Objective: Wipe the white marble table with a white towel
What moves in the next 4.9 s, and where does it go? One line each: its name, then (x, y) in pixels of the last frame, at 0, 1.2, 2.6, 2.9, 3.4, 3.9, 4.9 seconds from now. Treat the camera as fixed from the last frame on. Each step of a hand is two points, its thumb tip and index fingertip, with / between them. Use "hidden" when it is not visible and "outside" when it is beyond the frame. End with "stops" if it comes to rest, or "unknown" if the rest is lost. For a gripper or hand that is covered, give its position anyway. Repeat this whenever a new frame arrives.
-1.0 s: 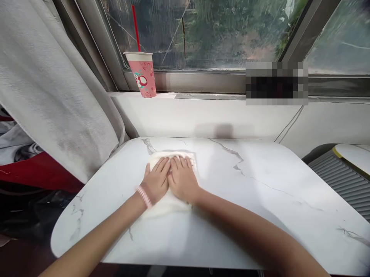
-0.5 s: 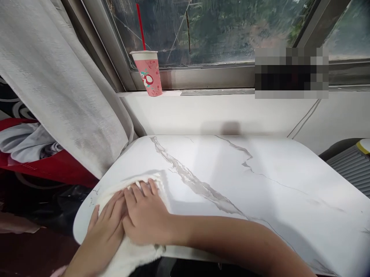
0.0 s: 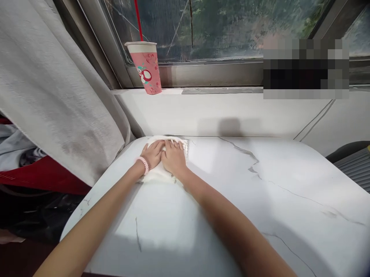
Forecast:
white towel: (164, 160) (88, 245) (139, 224) (152, 234) (183, 151) (188, 185) (208, 165)
left hand: (162, 150)/(168, 143) (74, 245)/(77, 214) (139, 209)/(145, 187) (152, 218)/(157, 199) (182, 145)/(184, 138) (186, 178)/(185, 165) (210, 158)/(212, 149)
right hand: (164, 151)/(166, 141) (75, 241)/(79, 212) (141, 212)/(137, 187) (157, 218)/(149, 195) (186, 145)/(181, 137) (191, 177)/(183, 164) (215, 158)/(208, 148)

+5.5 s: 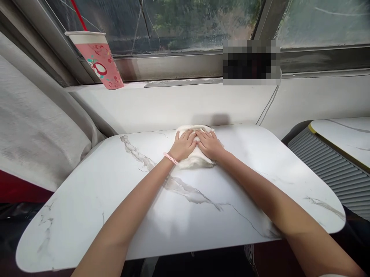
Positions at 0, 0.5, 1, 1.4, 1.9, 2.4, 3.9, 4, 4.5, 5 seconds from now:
white towel: (195, 146) (212, 203) (229, 197) (223, 147) (225, 141) (272, 191) (270, 150) (279, 157) (298, 196) (261, 179)
left hand: (195, 141)/(197, 136) (215, 193)/(214, 175) (237, 190)/(229, 172) (225, 142)/(224, 134) (225, 135)/(224, 129) (281, 187)/(263, 167) (283, 149)/(267, 136) (295, 159)/(278, 143) (321, 204)/(298, 174) (275, 182)/(262, 160)
right hand: (199, 141)/(195, 132) (217, 192)/(207, 173) (235, 185)/(222, 169) (225, 141)/(218, 134) (228, 135)/(222, 128) (275, 177)/(262, 170) (272, 136)/(261, 133) (283, 143)/(271, 139) (307, 179)/(291, 168) (268, 162)/(257, 156)

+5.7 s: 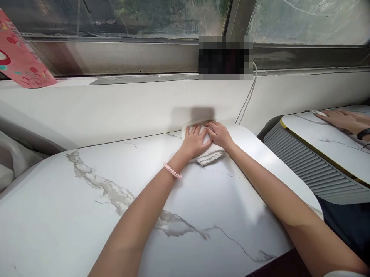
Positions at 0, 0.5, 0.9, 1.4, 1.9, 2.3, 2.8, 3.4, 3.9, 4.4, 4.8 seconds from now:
white towel: (203, 143) (207, 164) (222, 205) (212, 227) (181, 168) (160, 155) (154, 175) (130, 273) (87, 248) (116, 166) (102, 163)
left hand: (211, 139)/(207, 130) (214, 163)/(206, 147) (240, 205)/(225, 176) (228, 231)/(215, 194) (187, 168)/(185, 153) (163, 152)/(164, 140) (160, 173)/(160, 156) (130, 273)/(145, 232) (71, 242)/(95, 219) (102, 166)/(116, 151) (89, 164)/(101, 155)
right hand: (209, 129)/(203, 128) (210, 148)/(202, 143) (231, 182)/(221, 171) (219, 200)/(207, 185) (186, 154)/(180, 148) (164, 140)/(161, 137) (162, 159)/(157, 153) outside/(154, 236) outside/(102, 211) unknown

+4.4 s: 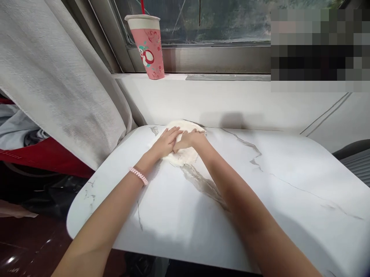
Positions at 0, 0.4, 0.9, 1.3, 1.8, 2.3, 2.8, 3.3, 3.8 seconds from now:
white towel: (181, 143) (172, 138) (135, 180) (107, 211) (116, 175) (143, 145) (146, 138) (131, 164) (112, 230)
left hand: (175, 141)/(182, 132) (166, 136)/(171, 133) (135, 176)/(140, 163) (105, 179)/(110, 172) (124, 154)/(128, 150) (146, 131)/(148, 129) (148, 125)/(149, 123) (135, 145)/(138, 141) (107, 207)/(117, 187)

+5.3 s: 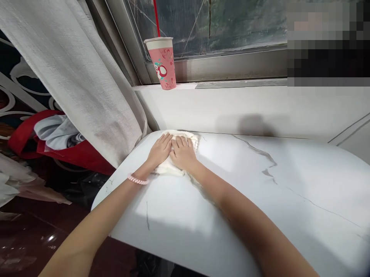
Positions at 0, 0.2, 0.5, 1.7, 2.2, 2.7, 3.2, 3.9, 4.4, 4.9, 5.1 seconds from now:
white towel: (174, 153) (171, 171) (176, 227) (216, 151) (234, 188) (268, 254) (266, 189) (270, 157) (340, 242) outside outside
left hand: (170, 144)/(172, 137) (168, 161)/(171, 150) (167, 215)/(177, 194) (215, 142)/(216, 135) (234, 171)/(231, 159) (270, 229)/(255, 196) (266, 176)/(256, 159) (271, 148)/(268, 139) (345, 227)/(325, 194) outside/(364, 207) outside/(369, 204)
right hand: (172, 150)/(173, 140) (169, 168)/(171, 154) (174, 229)/(169, 198) (218, 148)/(214, 139) (237, 183)/(231, 164) (280, 247)/(259, 209) (274, 184)/(258, 167) (276, 153)/(269, 142) (355, 217)/(327, 204) outside/(360, 204) outside/(357, 200)

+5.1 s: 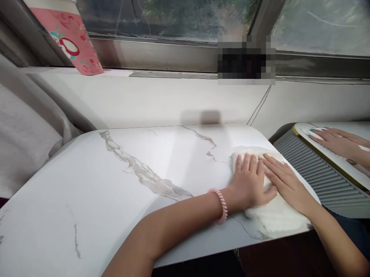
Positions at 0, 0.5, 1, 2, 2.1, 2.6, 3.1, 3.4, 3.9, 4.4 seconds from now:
white towel: (268, 191) (258, 159) (241, 138) (258, 159) (265, 168) (256, 200) (231, 153) (216, 139) (219, 165) (222, 226)
left hand: (276, 187)/(260, 160) (266, 158)/(255, 141) (249, 134)/(240, 123) (265, 158)/(255, 142) (273, 167)/(261, 148) (263, 199)/(253, 172) (235, 150)/(230, 136) (220, 133)/(217, 123) (225, 160)/(217, 144) (226, 220)/(217, 185)
right hand: (266, 172)/(257, 159) (258, 146)/(252, 140) (242, 127)/(238, 124) (260, 148)/(252, 142) (267, 156)/(259, 148) (258, 185)/(248, 169) (232, 142)/(226, 137) (219, 127)/(215, 124) (222, 150)/(214, 144) (220, 204)/(214, 179)

